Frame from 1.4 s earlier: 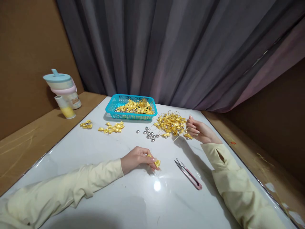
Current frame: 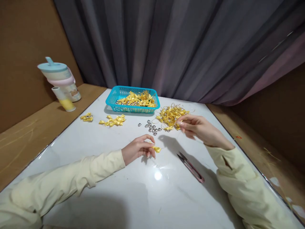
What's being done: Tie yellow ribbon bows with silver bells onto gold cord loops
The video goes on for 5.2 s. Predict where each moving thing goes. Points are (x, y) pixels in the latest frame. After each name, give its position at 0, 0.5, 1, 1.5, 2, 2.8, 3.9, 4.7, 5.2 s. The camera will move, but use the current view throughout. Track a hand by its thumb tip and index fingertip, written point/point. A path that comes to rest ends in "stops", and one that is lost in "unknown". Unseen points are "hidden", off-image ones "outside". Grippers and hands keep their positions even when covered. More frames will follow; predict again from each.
yellow ribbon bow: (155, 149) (152, 144) (152, 144) (158, 150) (157, 155) (159, 166) (158, 164) (158, 161) (158, 158)
small silver bell: (159, 129) (159, 129) (159, 129) (159, 129) (159, 129) (159, 129) (159, 129) (186, 112) (223, 89)
needle with gold cord: (175, 125) hidden hidden hidden (161, 129) (159, 129) hidden hidden (211, 103)
left hand: (156, 145)/(154, 143) (151, 141)/(150, 146) (152, 139)/(154, 151) (159, 151)/(155, 154) (159, 157)/(157, 152) (151, 176)/(159, 175) (152, 174)/(158, 174) (154, 170)/(161, 166) (160, 161)/(155, 158)
right hand: (179, 124)/(178, 124) (158, 146)/(156, 152) (157, 145)/(158, 151) (176, 127)/(171, 111) (165, 131)/(163, 135) (165, 129)/(166, 133) (163, 132)/(158, 128) (160, 127)/(160, 128) (220, 86)/(223, 86)

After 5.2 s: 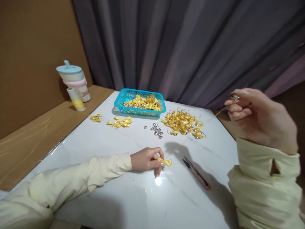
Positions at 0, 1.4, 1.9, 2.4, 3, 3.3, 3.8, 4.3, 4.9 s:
yellow ribbon bow: (165, 162) (163, 143) (163, 141) (162, 138) (162, 141) stops
small silver bell: (235, 97) hidden (163, 144) (162, 141) hidden hidden hidden hidden hidden
needle with gold cord: (222, 111) hidden hidden (277, 177) (220, 139) (183, 149) (168, 148) stops
left hand: (167, 165)/(162, 162) (164, 144)/(161, 147) (163, 143)/(160, 145) (162, 140)/(163, 140) (161, 141)/(160, 146) (162, 143)/(160, 147) (164, 144)/(161, 149) (165, 144)/(160, 151) (162, 142)/(160, 149)

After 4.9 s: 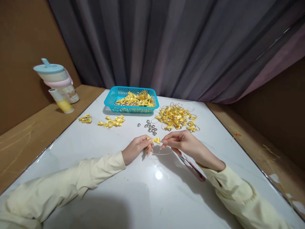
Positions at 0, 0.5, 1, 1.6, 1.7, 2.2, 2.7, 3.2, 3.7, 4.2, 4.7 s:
right hand: (161, 142)/(161, 146) (166, 141)/(164, 145) (165, 143)/(162, 145) (165, 144)/(160, 144) (166, 145)/(160, 145) (165, 148)/(158, 147) (159, 142)/(160, 147) (157, 138)/(157, 144) (159, 141)/(161, 149) stops

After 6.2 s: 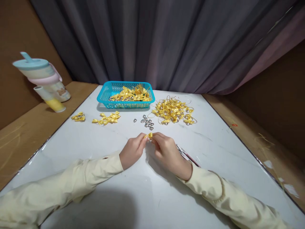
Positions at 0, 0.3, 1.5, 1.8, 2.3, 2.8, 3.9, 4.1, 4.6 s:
yellow ribbon bow: (149, 136) (149, 137) (148, 133) (150, 136) (153, 140) (148, 134) (150, 139) (150, 139) (156, 149)
left hand: (147, 138)/(148, 143) (147, 140)/(148, 144) (145, 139)/(147, 139) (145, 140)/(149, 137) (145, 143)/(154, 136) (143, 139)/(149, 135) (144, 140)/(148, 144) (145, 140)/(148, 143) (148, 149)/(151, 155)
right hand: (158, 145)/(152, 148) (158, 148)/(151, 146) (156, 141)/(151, 142) (151, 143)/(153, 151) (153, 145)/(153, 155) (150, 142)/(149, 147) (152, 148)/(149, 153) (150, 141)/(160, 146) (147, 139)/(148, 132)

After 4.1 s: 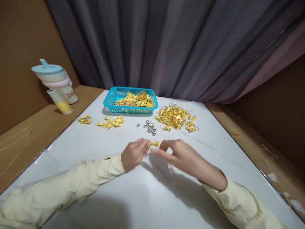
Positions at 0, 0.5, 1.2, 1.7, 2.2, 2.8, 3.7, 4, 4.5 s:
yellow ribbon bow: (153, 144) (159, 155) (158, 153) (157, 153) (163, 161) (158, 140) (160, 143) (162, 146) (156, 142)
needle with gold cord: hidden hidden hidden hidden (164, 141) (174, 125) (187, 127) (191, 126) (184, 123)
left hand: (148, 145)/(151, 148) (152, 155)/(154, 161) (151, 153)/(151, 159) (149, 152)/(152, 158) (154, 162)/(158, 170) (152, 140)/(155, 143) (157, 142)/(157, 153) (157, 145)/(157, 156) (155, 140)/(154, 151)
right hand: (154, 147)/(163, 152) (151, 145)/(152, 137) (150, 142)/(157, 157) (149, 141)/(156, 156) (164, 124)/(173, 135) (178, 116)/(185, 127) (190, 116)/(195, 123) (193, 116)/(198, 124) (188, 119)/(182, 125)

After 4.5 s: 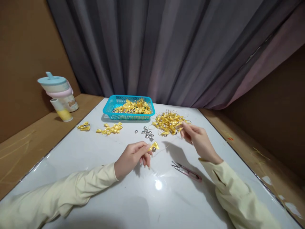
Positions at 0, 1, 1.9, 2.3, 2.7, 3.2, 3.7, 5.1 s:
yellow ribbon bow: (153, 147) (153, 153) (157, 168) (160, 179) (158, 164) (157, 160) (153, 161) (158, 180)
small silver bell: (154, 150) (154, 157) (156, 172) (158, 183) (157, 169) (158, 164) (154, 165) (155, 182)
needle with gold cord: (179, 128) hidden (190, 143) (194, 143) (180, 130) hidden hidden (171, 136)
left hand: (152, 145)/(151, 156) (151, 153)/(152, 162) (155, 164)/(152, 174) (158, 174)/(154, 184) (157, 162)/(152, 170) (156, 158)/(154, 162) (157, 155)/(158, 163) (156, 175)/(157, 176)
right hand: (182, 125)/(177, 130) (159, 161)/(154, 157) (193, 130)/(199, 135) (196, 133)/(199, 134) (183, 133)/(181, 128) (158, 159)/(164, 168) (154, 159)/(157, 170) (174, 106)/(172, 110)

